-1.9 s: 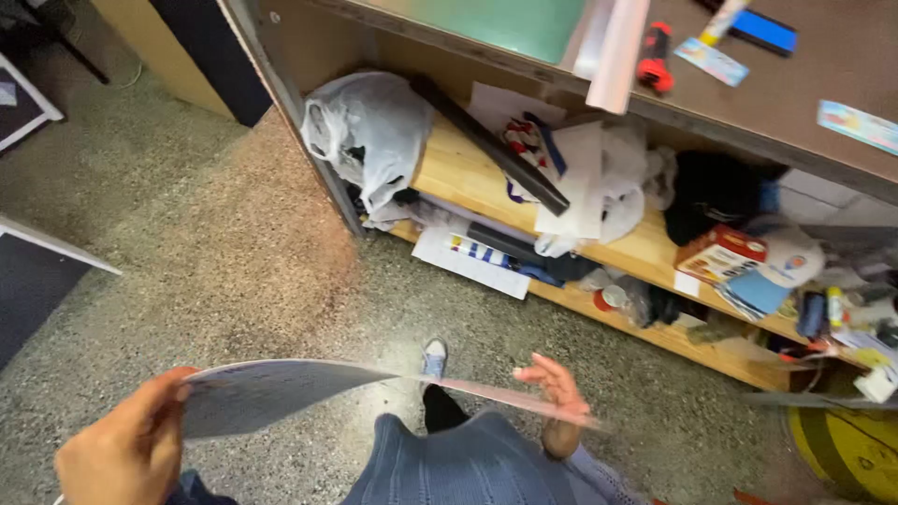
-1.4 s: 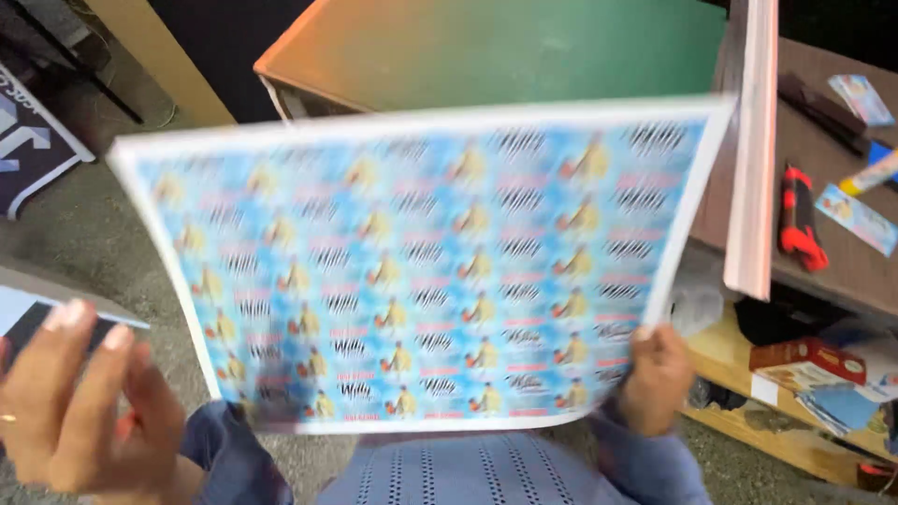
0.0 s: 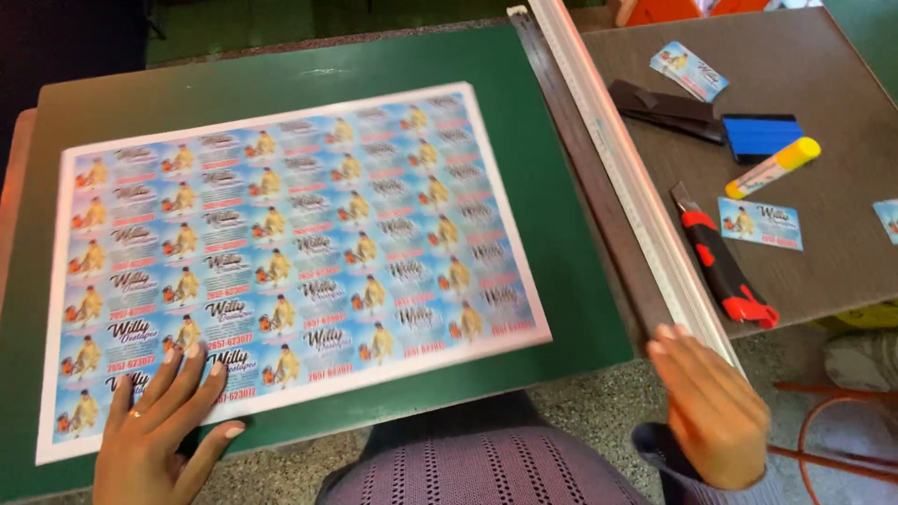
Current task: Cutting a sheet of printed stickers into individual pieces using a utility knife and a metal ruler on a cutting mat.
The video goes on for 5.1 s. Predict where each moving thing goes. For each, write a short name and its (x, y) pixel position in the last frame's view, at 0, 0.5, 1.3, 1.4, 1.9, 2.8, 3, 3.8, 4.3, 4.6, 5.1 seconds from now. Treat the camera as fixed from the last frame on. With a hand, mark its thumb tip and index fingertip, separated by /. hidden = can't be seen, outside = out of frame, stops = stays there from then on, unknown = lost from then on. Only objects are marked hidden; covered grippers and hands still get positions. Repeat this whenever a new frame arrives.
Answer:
printed sticker sheet: (283, 252) (286, 247) (277, 234) stops
flat steel ruler: (589, 180) (481, 170) (497, 166) (510, 165) (497, 162) (511, 145) (512, 145) (510, 145) (511, 144) (516, 150) (515, 153)
left hand: (235, 426)/(226, 365) (237, 422)/(222, 354) (463, 136)/(447, 111) (470, 121)/(460, 76) (469, 137)/(461, 122) (471, 141)/(469, 112) stops
right hand: (698, 374)/(652, 346) (516, 372)/(519, 345) (517, 384)/(513, 344) (525, 384)/(525, 336) (535, 386)/(528, 342) (547, 366)/(532, 327) (545, 366)/(532, 326) (544, 363)/(530, 326) (542, 363)/(545, 335) stops

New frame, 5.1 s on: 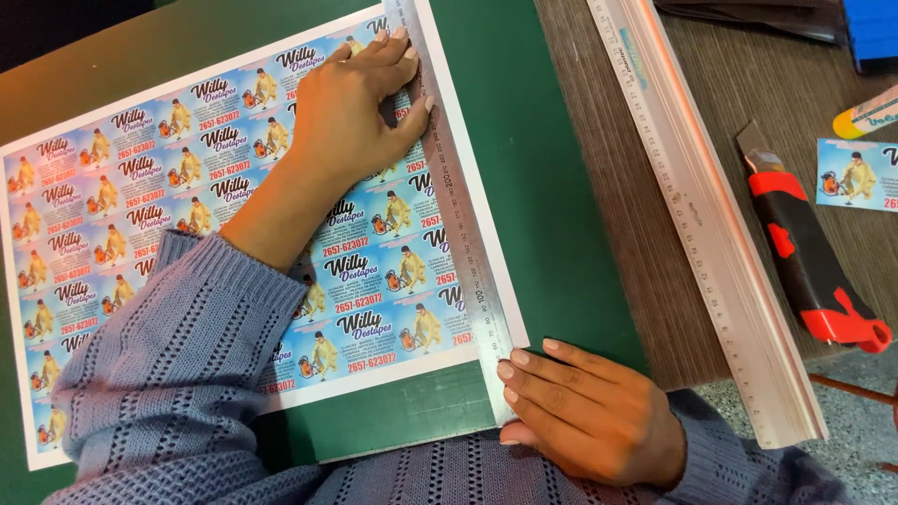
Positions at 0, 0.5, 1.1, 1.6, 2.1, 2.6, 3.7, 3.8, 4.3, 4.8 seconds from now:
left hand: (422, 105)/(420, 59) (424, 103)/(420, 60) (424, 104)/(420, 56) (455, 182)/(415, 53) (455, 231)/(415, 52) stops
right hand: (495, 436)/(507, 395) (495, 438)/(515, 402) (498, 436)/(518, 407) (496, 433)/(519, 407) (501, 432)/(518, 404) (502, 433)/(526, 408) (499, 434)/(521, 402) (500, 432)/(520, 403) (498, 432)/(519, 406) (793, 332)/(861, 282)

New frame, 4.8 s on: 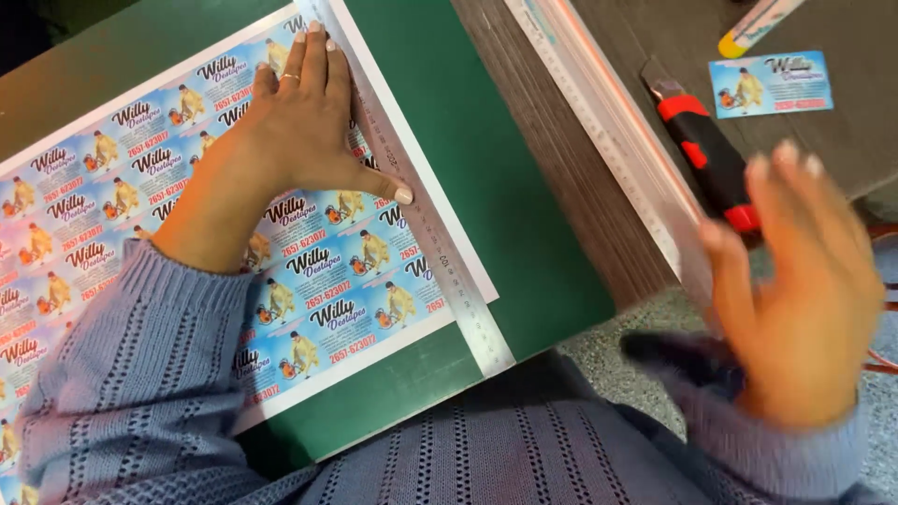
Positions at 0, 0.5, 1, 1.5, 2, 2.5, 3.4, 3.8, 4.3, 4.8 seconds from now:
flat steel ruler: (379, 135) (351, 142) (333, 147) (332, 140) (340, 137) (347, 129) (357, 131) (356, 135) (363, 137) (369, 138)
red and black utility knife: (709, 157) (596, 164) (382, 66) (378, 64) (373, 66) (378, 81) (438, 178) (478, 247) (533, 350) (562, 405)
left hand: (407, 202)/(337, 44) (398, 209)/(322, 48) (396, 212)/(311, 48) (400, 208)/(314, 46) (407, 210)/(333, 45) (416, 204)/(333, 40) (415, 204)/(324, 37) (421, 202)/(332, 40) (419, 203)/(339, 49) (418, 198)/(347, 58)
right hand: (717, 224)/(759, 166) (633, 216)/(632, 151) (358, 79)/(357, 21) (353, 76)/(343, 13) (342, 74)/(326, 16) (345, 93)/(322, 32) (400, 205)/(384, 138) (444, 286)/(433, 215) (505, 387)/(496, 322) (539, 443)/(529, 378)

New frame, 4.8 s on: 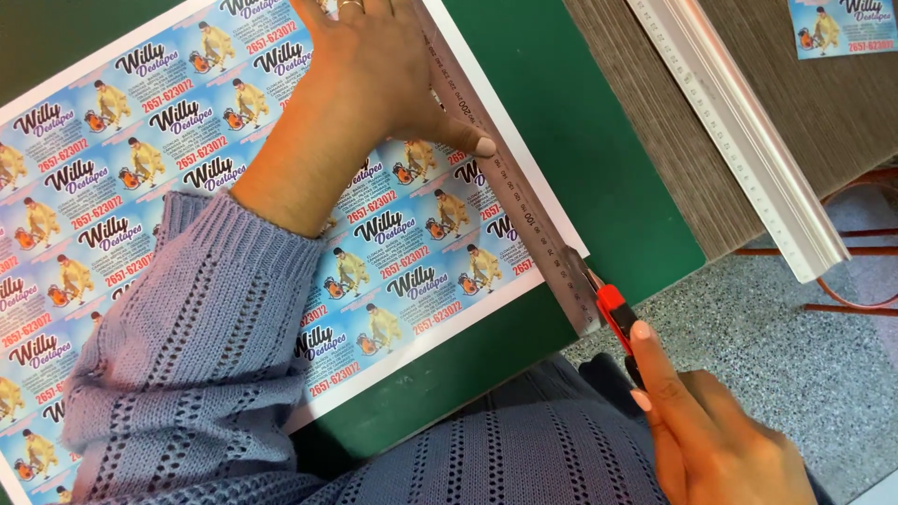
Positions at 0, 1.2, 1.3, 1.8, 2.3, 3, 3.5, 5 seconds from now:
flat steel ruler: (449, 81) (375, 101) (375, 101) (375, 101) (364, 122) (326, 139) (322, 138) (309, 133)
red and black utility knife: (645, 358) (678, 147) stops
left hand: (491, 151)/outside (487, 142)/(556, 134) (492, 140)/(555, 138) (489, 146)/(525, 149) outside (276, 50)/outside (286, 65)/outside unknown
right hand: (652, 395)/(645, 331) (684, 240)/(712, 160) (648, 303)/(657, 210) (569, 279)/(559, 233) (477, 411)/(457, 372) (473, 430)/(459, 370) (472, 419)/(445, 365) (471, 401)/(460, 371)

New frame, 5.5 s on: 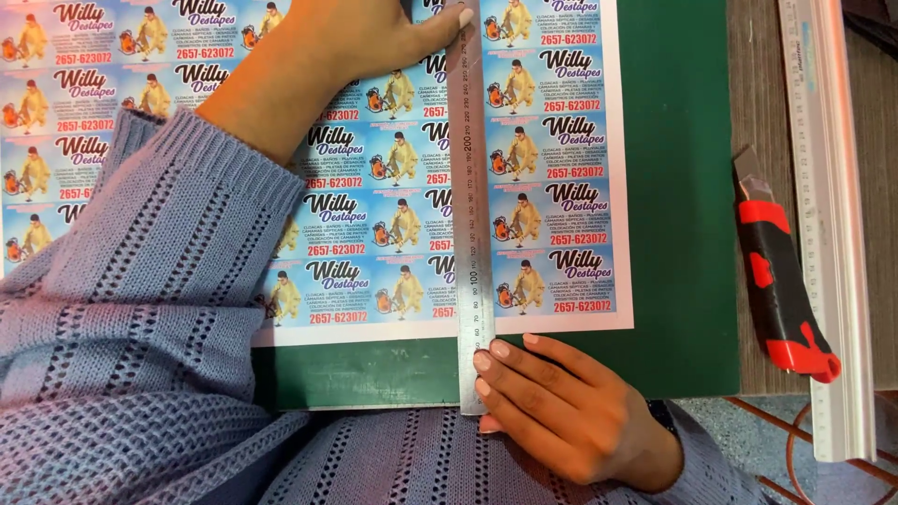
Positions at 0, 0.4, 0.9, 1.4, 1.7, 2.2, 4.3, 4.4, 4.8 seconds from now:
flat steel ruler: (469, 98) (471, 92) (474, 116) (464, 122) (459, 128) (454, 120) hidden hidden hidden
red and black utility knife: (779, 281) (779, 281) (779, 281) (754, 265) (706, 118) outside (481, 275) (482, 307) (483, 403)
right hand: (475, 424)/(478, 389) (475, 417)/(484, 385) (454, 457)/(480, 397) (751, 307)/(780, 257) (738, 116)/(696, 83) (462, 12)/outside (475, 324)/(504, 250) (480, 366)/(508, 291) (492, 451)/(520, 388)

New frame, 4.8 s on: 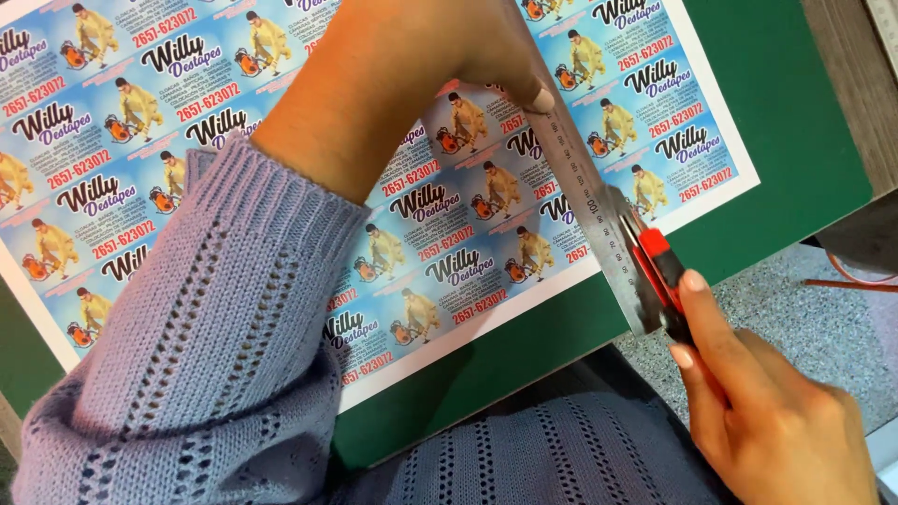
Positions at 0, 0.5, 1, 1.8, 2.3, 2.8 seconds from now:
flat steel ruler: hidden (526, 58) (519, 60) (421, 78) (434, 68) (455, 64)
red and black utility knife: (681, 306) (710, 365) (891, 223) outside stops
right hand: (693, 349)/(697, 278) (719, 399)/(723, 338) (841, 286)/outside (719, 240)/(762, 151) (627, 372)/(579, 300) (637, 357)/(594, 285)

